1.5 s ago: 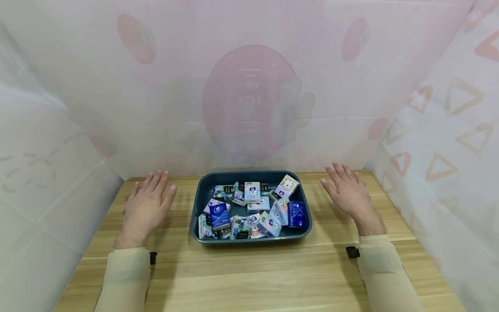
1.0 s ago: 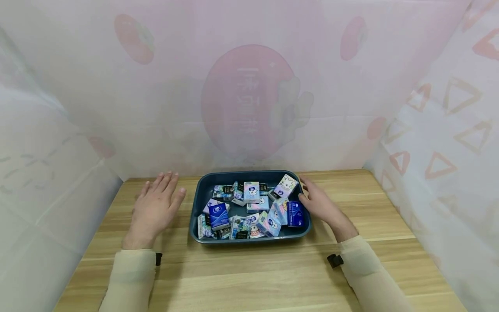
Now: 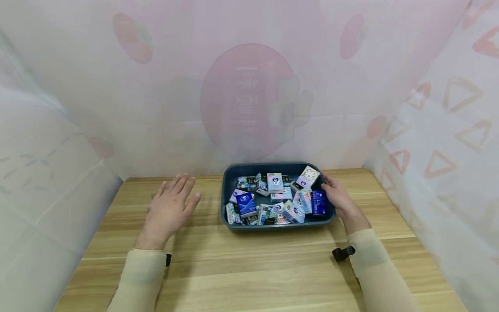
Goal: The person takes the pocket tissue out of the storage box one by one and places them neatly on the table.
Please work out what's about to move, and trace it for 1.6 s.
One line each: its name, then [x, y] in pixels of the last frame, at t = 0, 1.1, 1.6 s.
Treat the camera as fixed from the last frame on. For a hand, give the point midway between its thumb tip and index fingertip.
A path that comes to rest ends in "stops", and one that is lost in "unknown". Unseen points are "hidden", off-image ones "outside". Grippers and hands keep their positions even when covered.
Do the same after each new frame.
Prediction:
left hand: [191, 186] [252, 206] [266, 209]

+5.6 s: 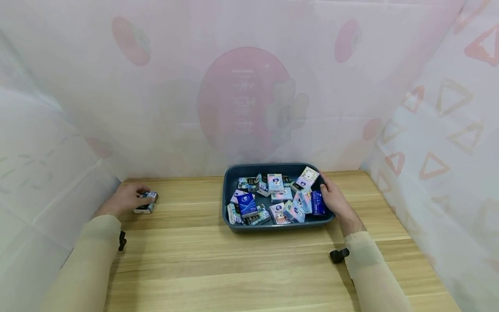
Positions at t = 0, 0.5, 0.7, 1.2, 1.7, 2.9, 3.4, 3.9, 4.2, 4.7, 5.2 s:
dark blue tissue pack: [247, 205] [247, 205] [247, 205] [247, 205] [247, 205] [247, 205] [248, 205] [248, 203] [243, 201] [227, 191] [206, 188]
left hand: [146, 195] [147, 188] [150, 186] [168, 185] [200, 187] [245, 203] [250, 205] [249, 202] [244, 197] [229, 188] [209, 185]

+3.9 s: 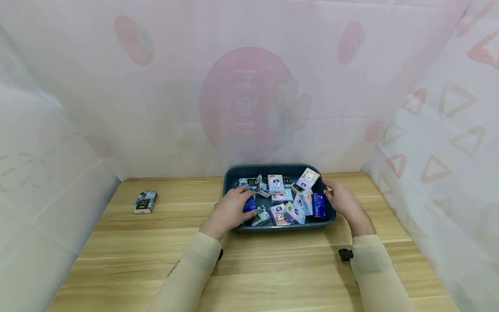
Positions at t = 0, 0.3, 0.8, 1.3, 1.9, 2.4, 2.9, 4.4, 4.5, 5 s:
dark blue tissue pack: [248, 204] [243, 201] [227, 192] [206, 189] [186, 191] [176, 195] [170, 200] hidden hidden [163, 200]
left hand: [250, 202] [244, 198] [229, 189] [209, 185] [188, 187] [179, 194] [173, 201] [178, 193] [183, 192] [204, 192]

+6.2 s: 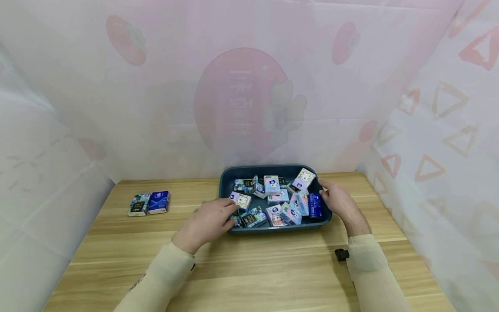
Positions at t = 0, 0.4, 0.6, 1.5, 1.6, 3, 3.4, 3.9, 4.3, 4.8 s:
floral tissue pack with black label: hidden hidden hidden hidden hidden [206, 199] [197, 199] [195, 205] [192, 206] [181, 202]
left hand: [231, 215] [232, 220] [231, 221] [232, 222] [233, 220] [209, 198] [199, 197] [197, 206] [194, 206] [180, 200]

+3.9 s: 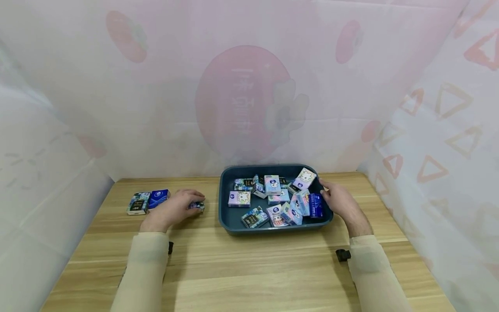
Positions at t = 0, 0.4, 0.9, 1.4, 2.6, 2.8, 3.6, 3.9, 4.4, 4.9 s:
floral tissue pack with black label: [196, 205] [193, 206] [181, 201] [178, 200] stops
left hand: [198, 205] [194, 206] [180, 199] [175, 200] [194, 193] [205, 192] [239, 209] [248, 216] [253, 217] [254, 220]

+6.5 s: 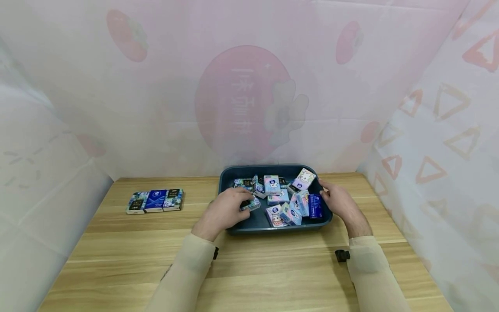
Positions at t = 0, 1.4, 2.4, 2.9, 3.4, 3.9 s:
floral tissue pack with black label: [250, 204] [199, 182] [196, 194] stops
left hand: [245, 204] [195, 181] [194, 195] [194, 199] [192, 198] [189, 197]

